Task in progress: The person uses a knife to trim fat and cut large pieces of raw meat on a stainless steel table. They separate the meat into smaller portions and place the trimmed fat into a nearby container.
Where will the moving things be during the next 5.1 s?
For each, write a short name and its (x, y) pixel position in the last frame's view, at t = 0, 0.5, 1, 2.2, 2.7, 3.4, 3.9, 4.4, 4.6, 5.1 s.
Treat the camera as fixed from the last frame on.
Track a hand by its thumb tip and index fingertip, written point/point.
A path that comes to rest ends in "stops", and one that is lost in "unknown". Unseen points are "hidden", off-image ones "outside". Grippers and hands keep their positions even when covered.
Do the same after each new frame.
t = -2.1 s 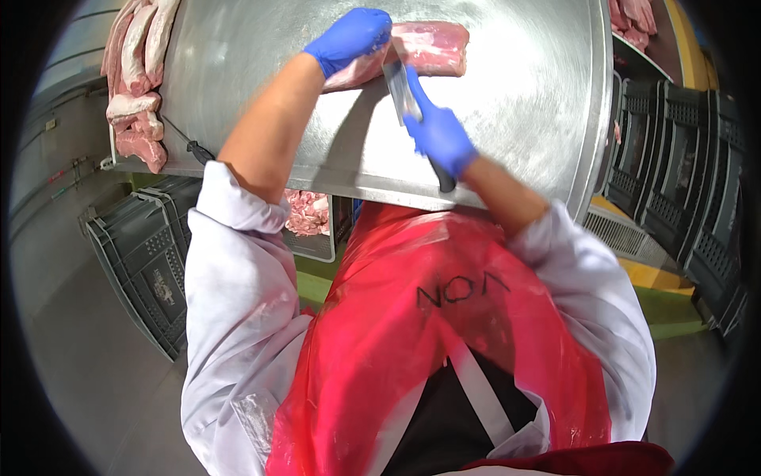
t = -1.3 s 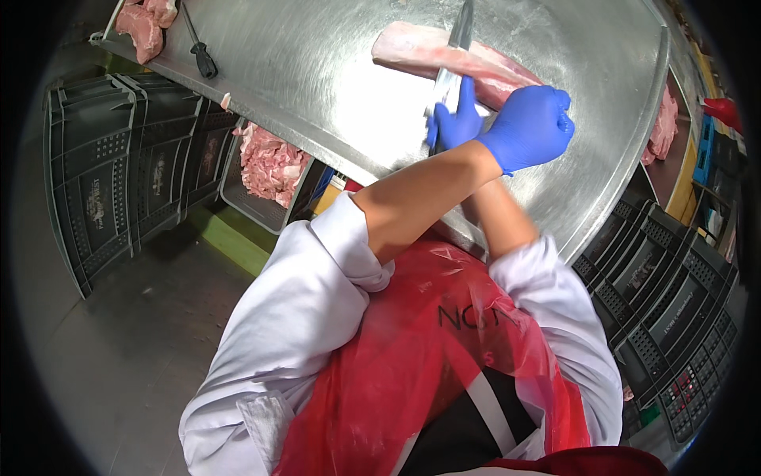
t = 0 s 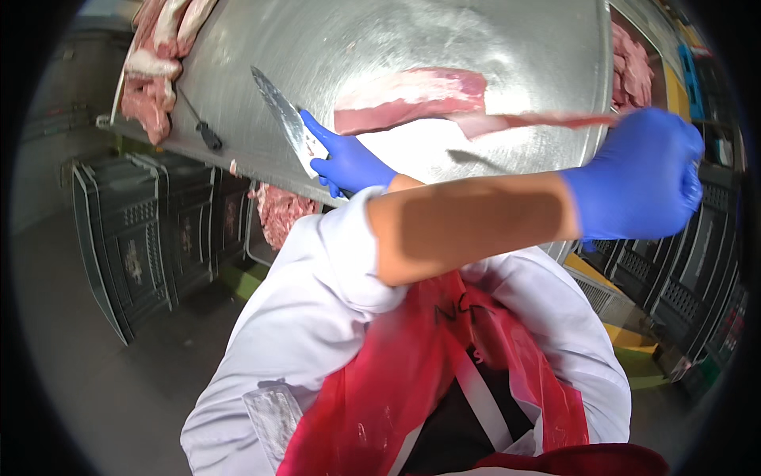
large black-handled knife: (300, 136) (475, 103) (458, 145) (460, 105) (450, 123) (427, 132) (405, 159) (387, 127) (374, 164) (340, 131)
wide flap of pork fat: hidden hidden hidden hidden (426, 77) (413, 75) (404, 85) (387, 90) (364, 92) (281, 99)
left hand: (683, 173)/(678, 171) (410, 79)/(410, 73) (391, 101)/(391, 93) (424, 86)/(417, 88) (425, 80)/(419, 83) (423, 59)/(415, 62) (430, 50)/(418, 56) (428, 46)/(421, 54) (400, 43)/(396, 53) (251, 72)/(264, 59)
right hand: (318, 166)/(312, 116) (473, 121)/(492, 90) (453, 162)/(477, 131) (457, 119)/(478, 86) (457, 139)/(455, 101) (428, 140)/(428, 103) (406, 166)/(413, 126) (383, 144)/(396, 109) (379, 176)/(388, 136) (340, 138)/(349, 102)

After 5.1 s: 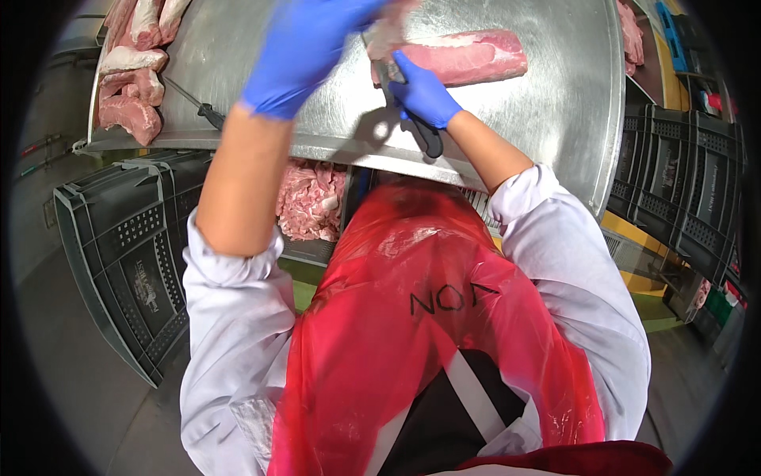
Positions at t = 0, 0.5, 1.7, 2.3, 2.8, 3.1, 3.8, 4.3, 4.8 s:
large black-handled knife: (394, 87) (499, 53) (448, 86) (444, 100) (443, 114) (431, 118) (505, 137) (568, 184) (526, 115)
short pink pork loin: (452, 59) (452, 59) (442, 101) (442, 92) (442, 92) (442, 92) (442, 92) (558, 63) hidden
wide flap of pork fat: (390, 26) (247, 212) hidden hidden hidden hidden hidden hidden hidden
left hand: outside (236, 212)/(231, 209) (428, 68)/(425, 75) (433, 55)/(430, 63) (446, 40)/(444, 43) (443, 23)/(445, 28) (324, 171)/(299, 144) (534, 36)/(526, 23) (348, 29)/(331, 12)
right hand: (397, 93)/(398, 57) (497, 57)/(507, 31) (459, 98)/(461, 64) (451, 108)/(450, 72) (451, 121)/(450, 77) (432, 127)/(427, 91) (513, 158)/(515, 115) (568, 209)/(583, 178) (532, 140)/(539, 105)

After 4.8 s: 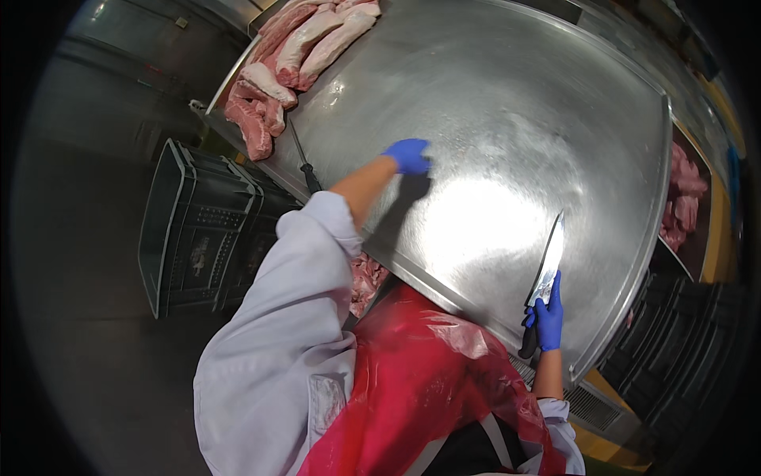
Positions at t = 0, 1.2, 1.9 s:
large black-handled knife: (546, 280) (517, 217) (517, 217)
long fat-capped pork loin: (337, 44) (350, 67) (424, 124)
left hand: (433, 163)/(428, 140) (341, 100)/(334, 91) (477, 121)/(460, 112)
right hand: (539, 303)/(559, 274) (517, 219)/(536, 195) (432, 235)/(434, 227)

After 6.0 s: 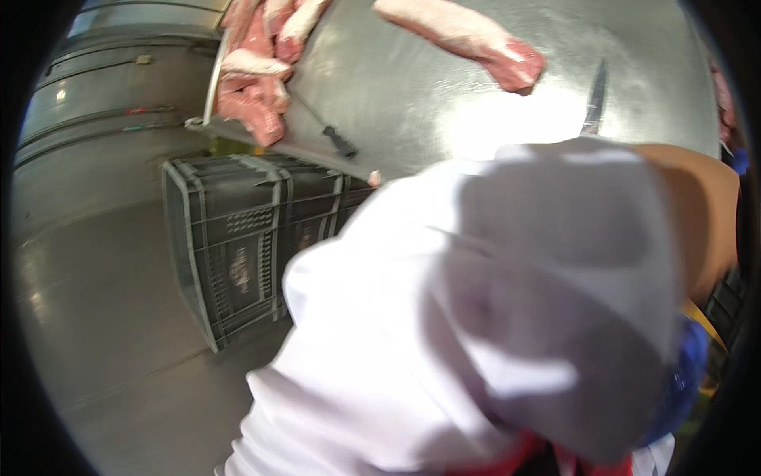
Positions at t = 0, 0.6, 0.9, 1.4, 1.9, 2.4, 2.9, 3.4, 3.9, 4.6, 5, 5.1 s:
large black-handled knife: (592, 119) (592, 119) (616, 139) (637, 140) (651, 144) (616, 44) (605, 54) (603, 61) (599, 78) (583, 115) (588, 261) (616, 266)
long fat-capped pork loin: (461, 33) (466, 34) (444, 58) (418, 68) (484, 64) (526, 76) (525, 92) (525, 92) (525, 92) (525, 92) (530, 73) (530, 71)
left hand: (719, 197)/(731, 187) (484, 20)/(433, 10) (443, 78)/(420, 45) (431, 37)/(424, 34) (510, 30)/(495, 16) (571, 49)/(559, 9) (573, 50)/(558, 12) (574, 51)/(559, 14) (567, 58)/(555, 20) (551, 67)/(550, 33) (572, 73)/(535, 25) (569, 67)/(530, 21)
right hand: (584, 376)/(544, 341) (573, 174)/(597, 140) (601, 189)/(619, 158) (611, 194)/(617, 179) (618, 176)/(622, 168) (609, 44)/(617, 34) (594, 56)/(602, 39) (594, 64)/(600, 48) (590, 86)/(596, 61) (571, 124)/(582, 96) (563, 274)/(583, 236) (585, 291)/(609, 253)

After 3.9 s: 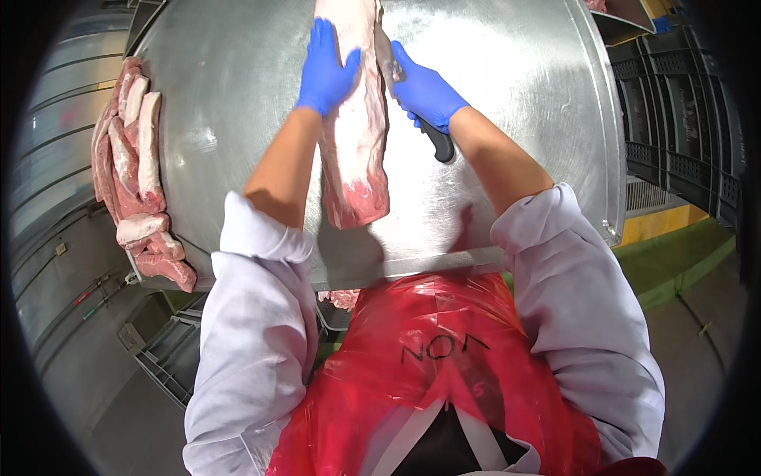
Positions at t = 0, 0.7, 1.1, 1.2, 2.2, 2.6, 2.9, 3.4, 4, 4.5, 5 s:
large black-handled knife: (396, 79) (390, 145) (457, 305) (493, 294) (482, 68) (478, 65) (482, 69) (467, 118) (434, 256) (344, 221) (352, 279)
long fat-capped pork loin: (354, 107) (354, 107) (349, 92) (347, 89) (378, 143) (381, 149) stops
long meaty pork strip: hidden hidden hidden hidden (396, 44) (393, 59) (393, 63) (366, 51) (230, 174) (281, 218) (288, 226)
left hand: (364, 64)/(332, 30) (350, 89)/(329, 54) (379, 75)/(316, 51) (373, 71)/(309, 50) (387, 64)/(378, 61) (391, 62)/(383, 57) (381, 60)/(377, 51) (356, 54)/(361, 38) (165, 162)/(162, 144) (322, 206)/(318, 192) (289, 234)/(284, 223)
right hand: (400, 84)/(400, 43) (395, 145)/(397, 98) (463, 292)/(465, 247) (495, 293)/(503, 247) (468, 77)/(471, 36) (486, 70)/(444, 34) (498, 76)/(444, 50) (462, 124)/(408, 97) (469, 233)/(423, 202) (369, 208)/(348, 164) (403, 243)/(358, 218)

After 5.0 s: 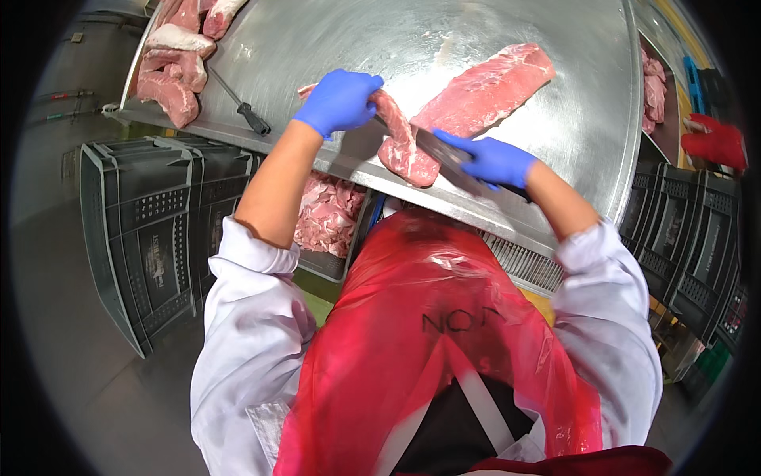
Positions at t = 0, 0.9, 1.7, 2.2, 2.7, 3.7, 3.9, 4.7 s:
large black-handled knife: (446, 152) (434, 158) (451, 261) (421, 172) (416, 181) (526, 111) (518, 109) (554, 112)
long meaty pork strip: (378, 100) (231, 219) hidden hidden hidden hidden hidden hidden
small scrap of fat: hidden hidden hidden (388, 130) (292, 158) hidden hidden hidden
left hand: (373, 106)/(375, 96) (197, 237)/(193, 222) (361, 152)/(347, 142) (408, 140)/(406, 138) (300, 169)/(297, 163) (434, 149)/(438, 119) (433, 148)/(441, 120) (483, 69)/(472, 69)
right hand: (469, 167)/(439, 131) (452, 172)/(422, 134) (459, 290)/(466, 246) (426, 201)/(436, 156) (429, 207)/(435, 163) (526, 111)/(534, 86) (519, 119)/(527, 92) (550, 126)/(563, 94)

